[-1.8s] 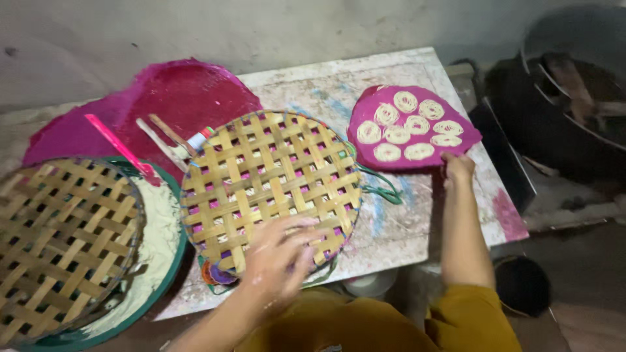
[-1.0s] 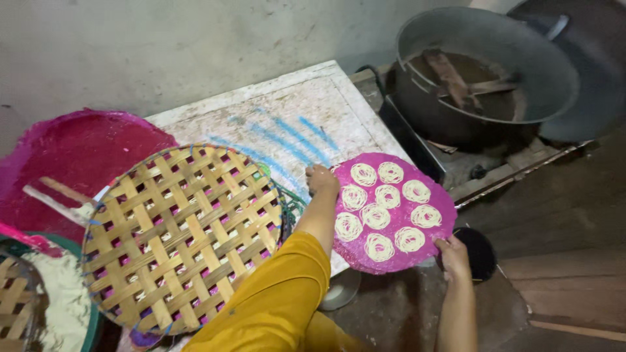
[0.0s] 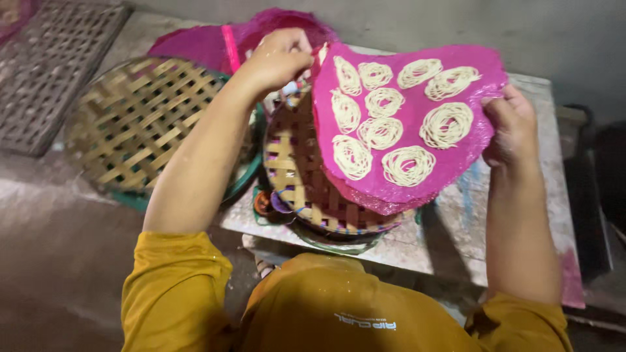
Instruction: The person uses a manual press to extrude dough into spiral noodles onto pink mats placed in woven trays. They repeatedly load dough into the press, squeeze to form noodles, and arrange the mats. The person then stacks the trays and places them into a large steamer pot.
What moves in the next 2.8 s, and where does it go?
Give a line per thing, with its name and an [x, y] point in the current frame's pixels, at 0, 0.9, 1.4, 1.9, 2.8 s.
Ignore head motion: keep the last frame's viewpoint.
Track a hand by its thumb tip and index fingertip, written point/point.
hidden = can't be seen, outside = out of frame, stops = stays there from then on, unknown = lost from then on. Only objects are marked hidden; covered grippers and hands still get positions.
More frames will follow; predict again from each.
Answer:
pink mat with ten noodle spirals: [401, 122] [358, 147] [357, 146] [353, 149] [353, 149]
stack of woven trays with green string handles: [311, 176] [311, 176] [311, 176] [311, 176] [340, 188]
left hand: [311, 62]/[308, 63] [258, 219]/[249, 211] [255, 215]/[244, 212] [240, 204]/[245, 195] [191, 97]/[179, 93]
right hand: [488, 101]/[480, 80] [435, 152]/[451, 132] [440, 159]/[463, 138] [462, 172]/[479, 159] [428, 183]/[434, 185]

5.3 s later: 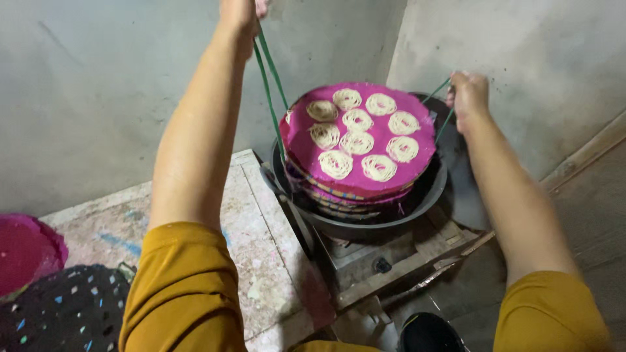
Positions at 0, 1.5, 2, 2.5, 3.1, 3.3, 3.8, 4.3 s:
pink mat with ten noodle spirals: [358, 135] [334, 165] [334, 165] hidden hidden hidden hidden hidden
large metal pot lid: [468, 176] [449, 159] [430, 120] [379, 153] [359, 161] [355, 162] [347, 168] [347, 168]
right hand: [448, 64]/[446, 75] [455, 118]/[448, 126] [479, 61]/[479, 75] [350, 97]/[359, 95] [334, 101]/[343, 101] [334, 101]/[343, 100] [341, 122]/[344, 96] [299, 315]/[293, 314]

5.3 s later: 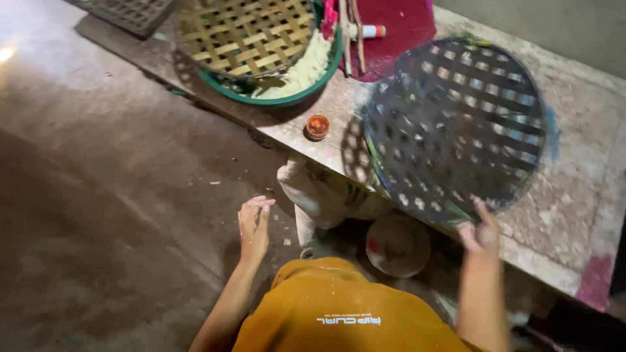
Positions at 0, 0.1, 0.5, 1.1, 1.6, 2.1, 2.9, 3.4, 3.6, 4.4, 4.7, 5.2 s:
black woven tray: [454, 129] [497, 184] [468, 346] [405, 251] hidden hidden hidden hidden hidden hidden hidden hidden
round woven bamboo tray: [246, 29] [246, 29] [246, 29] [246, 29] [246, 29] [242, 17] [457, 118] [453, 143] [445, 146] [456, 137] stops
wooden hand dough press: [354, 32] [354, 32] [354, 32] [354, 32] [354, 32] [354, 32] [354, 32] [354, 32] [354, 32] [357, 32] [476, 32] [583, 203]
dark pink round mesh mat: [386, 34] [386, 34] [386, 34] [386, 34] [386, 34] [386, 34] [386, 34] [386, 34] [386, 34] [386, 34] [386, 34] [379, 16]
left hand: [266, 208]/[271, 202] [268, 203]/[273, 198] [301, 198]/[305, 193] [283, 203]/[286, 196] [241, 123]/[238, 113] [241, 63]/[242, 61] [366, 99]/[371, 98] [388, 125]/[404, 130] [374, 117]/[390, 124] [356, 107]/[358, 94] [376, 93]/[378, 65] [379, 71]/[376, 61]
right hand: [476, 196]/[476, 184] [518, 274]/[528, 248] outside [425, 257]/[421, 260] [369, 215]/[359, 211] [396, 133]/[389, 129] [498, 180]/[526, 171] [483, 216]/[510, 213] [479, 217]/[507, 213] [362, 60]/[376, 50] [464, 98]/[479, 76] [523, 245]/[554, 232]

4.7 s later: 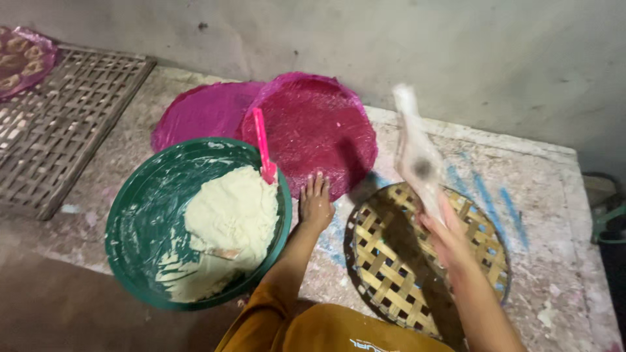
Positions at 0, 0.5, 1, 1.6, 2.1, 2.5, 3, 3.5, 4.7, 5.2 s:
round woven bamboo tray: [425, 256] [425, 256] [425, 256] [425, 256] [425, 256] [425, 256] [429, 312] [495, 285] [445, 317] [431, 332]
wooden hand dough press: [419, 161] [574, 312] [598, 313] [614, 309] [528, 281] [499, 268] [562, 286] outside [550, 274] [594, 311]
dark pink round mesh mat: [313, 135] [314, 138] [321, 139] [419, 242] [426, 252] [418, 251] [417, 246] [480, 198] [418, 241] [418, 248]
small orange press nozzle cap: [286, 287] [286, 287] [286, 287] [286, 287] [286, 287] [312, 265] [342, 239] hidden hidden hidden
left hand: [332, 204]/[327, 176] [329, 180]/[324, 169] [339, 171]/[346, 153] [430, 309]/[441, 284] [362, 241]/[339, 219] [296, 284]/[290, 271] [343, 264]/[352, 227] [404, 241]/[411, 219] [348, 231]/[353, 222] [383, 276]/[384, 249]
right hand: [426, 220]/[431, 188] outside/[553, 330] outside/[569, 328] outside/[578, 317] [544, 340]/[511, 303] [515, 326]/[483, 292] [496, 301]/[537, 300] [581, 276]/[593, 263] [491, 296]/[500, 282] [523, 315]/[565, 311]

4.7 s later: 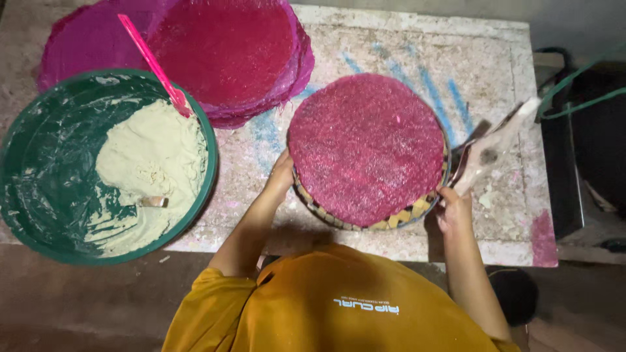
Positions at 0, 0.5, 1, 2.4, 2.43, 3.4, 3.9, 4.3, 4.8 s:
round woven bamboo tray: [381, 213] [363, 222] stops
wooden hand dough press: [489, 154] [526, 182] [395, 164] [338, 151] [336, 150] [299, 189] [225, 284] [108, 193] [43, 198]
small wooden dough spatula: [153, 201] [153, 201] [153, 201] [153, 201] [153, 201] [153, 201] [153, 201] [146, 194] [138, 186]
left hand: [292, 151]/[299, 141] [328, 188]/[325, 161] [308, 141]/[321, 120] [256, 114]/[274, 124] [258, 114]/[280, 122] [309, 190]/[323, 169] [195, 248]/[201, 252] [101, 233]/[115, 227] [70, 199]/[50, 191]
right hand: [438, 188]/[447, 173] [466, 199]/[503, 188] [425, 206]/[399, 215] [370, 157]/[381, 172] [369, 157]/[380, 172] [342, 214]/[350, 167] [251, 278]/[273, 252] [92, 111]/[57, 109] [163, 192]/[154, 183]

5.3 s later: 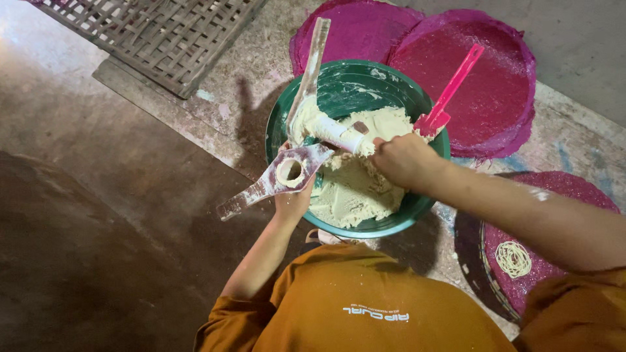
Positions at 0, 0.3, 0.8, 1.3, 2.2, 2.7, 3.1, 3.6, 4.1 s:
wooden hand dough press: [299, 156] [299, 159] [318, 149] [376, 175] [373, 160] [330, 120] [320, 105] [522, 216] [577, 316]
small wooden dough spatula: [370, 149] [363, 167] [401, 198] [416, 198] [410, 187] [367, 184] [361, 164] [361, 184] [360, 202]
left hand: [315, 167]/[311, 154] [317, 165]/[310, 152] [328, 158]/[318, 136] [383, 190]/[385, 175] [373, 169]/[377, 138] [345, 141]/[333, 106] [330, 125]/[299, 85] [456, 243]/[471, 229] [597, 338]/[592, 316]
right hand: [386, 162]/[389, 161] [374, 187]/[362, 166] [421, 205]/[411, 197] [450, 217]/[435, 197] [433, 203]/[425, 187] [392, 204]/[385, 181] [381, 184]/[375, 166] outside/[615, 140] outside

